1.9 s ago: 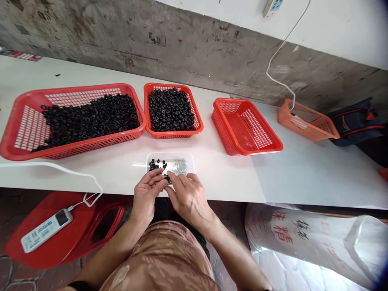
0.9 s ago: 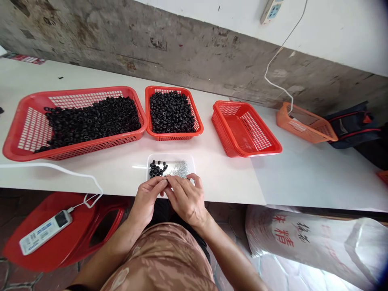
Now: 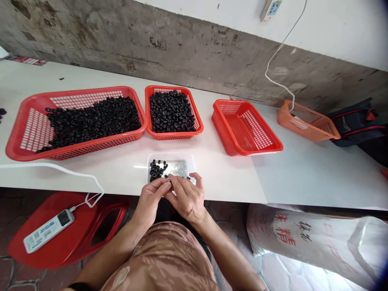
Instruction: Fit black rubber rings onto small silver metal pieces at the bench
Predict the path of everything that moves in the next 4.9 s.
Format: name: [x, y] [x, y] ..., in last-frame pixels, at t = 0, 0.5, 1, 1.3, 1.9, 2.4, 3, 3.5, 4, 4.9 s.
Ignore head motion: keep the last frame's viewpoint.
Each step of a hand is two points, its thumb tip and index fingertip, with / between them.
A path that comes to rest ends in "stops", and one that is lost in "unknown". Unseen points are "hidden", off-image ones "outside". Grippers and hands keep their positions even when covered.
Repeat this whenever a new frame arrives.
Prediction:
black rubber ring: [170, 181] [171, 183] [171, 183] [172, 185] [171, 188] stops
left hand: [171, 182]/[175, 182] [171, 185]/[174, 187] [171, 185]/[176, 185] [171, 184]/[175, 189] [175, 191]/[175, 186] [174, 189]/[176, 188] [172, 191]/[176, 195] [174, 188]/[177, 190] [172, 187]/[175, 192] [173, 187]/[176, 186]
right hand: [167, 186]/[166, 176] [169, 186]/[168, 176] [168, 188]/[167, 177] [168, 189]/[166, 179] [167, 193]/[166, 181] [168, 191]/[166, 177] [168, 193]/[163, 180] [168, 191]/[164, 177] [173, 192]/[168, 182] [175, 187]/[169, 184]

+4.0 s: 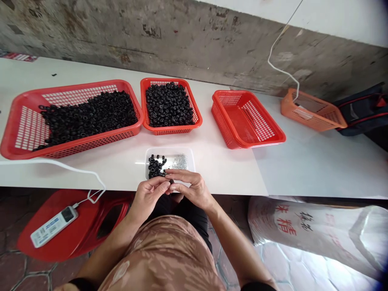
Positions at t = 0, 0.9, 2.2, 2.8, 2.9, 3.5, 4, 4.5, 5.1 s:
black rubber ring: [171, 182] [171, 183] [168, 185] [172, 178] [172, 178] [170, 178] [166, 179] [163, 180] [167, 179]
left hand: [170, 182]/[173, 187] [171, 182]/[174, 181] [169, 187]/[174, 188] [172, 180]/[175, 178] [172, 179]/[174, 178] [169, 179]/[172, 176] [167, 182]/[168, 176] [163, 181]/[164, 178] [168, 182]/[168, 177]
right hand: [170, 187]/[165, 178] [173, 182]/[166, 180] [166, 187]/[164, 178] [167, 181]/[166, 170] [168, 180]/[166, 169] [174, 177]/[166, 174] [169, 176]/[166, 179] [169, 181]/[160, 177] [173, 180]/[166, 176]

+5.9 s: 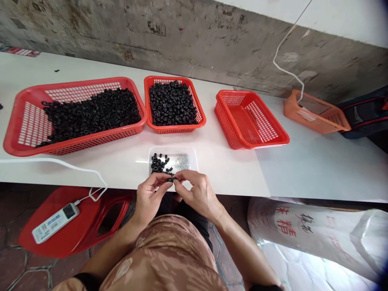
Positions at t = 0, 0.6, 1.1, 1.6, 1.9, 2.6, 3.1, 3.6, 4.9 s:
black rubber ring: [171, 179] [169, 171] [167, 171] [165, 169] [168, 172] [169, 175] [168, 177] [172, 173] [193, 97]
left hand: [172, 182]/[170, 178] [171, 174]/[167, 172] [168, 172]/[169, 171] [166, 170]/[168, 167] [170, 173]/[173, 175] [168, 175]/[174, 172] [169, 179]/[175, 175] [170, 173]/[177, 175] [193, 93]/[198, 95]
right hand: [177, 181]/[173, 183] [171, 178]/[169, 169] [169, 178]/[166, 170] [166, 174]/[163, 161] [167, 178]/[164, 166] [166, 176]/[166, 166] [167, 180]/[163, 170] [170, 176]/[167, 165] [196, 91]/[184, 95]

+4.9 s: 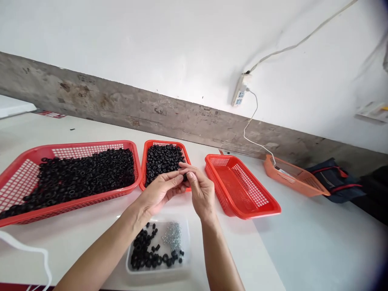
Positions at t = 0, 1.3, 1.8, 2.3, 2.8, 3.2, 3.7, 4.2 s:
black rubber ring: [185, 176] [186, 166] [186, 165] [186, 166] [186, 167] [184, 165] stops
left hand: [186, 175]/[190, 173] [187, 163]/[184, 167] [187, 164]/[184, 170] [186, 164]/[188, 168] stops
right hand: [188, 172]/[178, 172] [191, 167]/[186, 163] [189, 168]/[184, 162] [186, 168]/[184, 160] [185, 168]/[184, 161] [184, 169]/[182, 161] [187, 167]/[184, 163] [182, 168]/[182, 160]

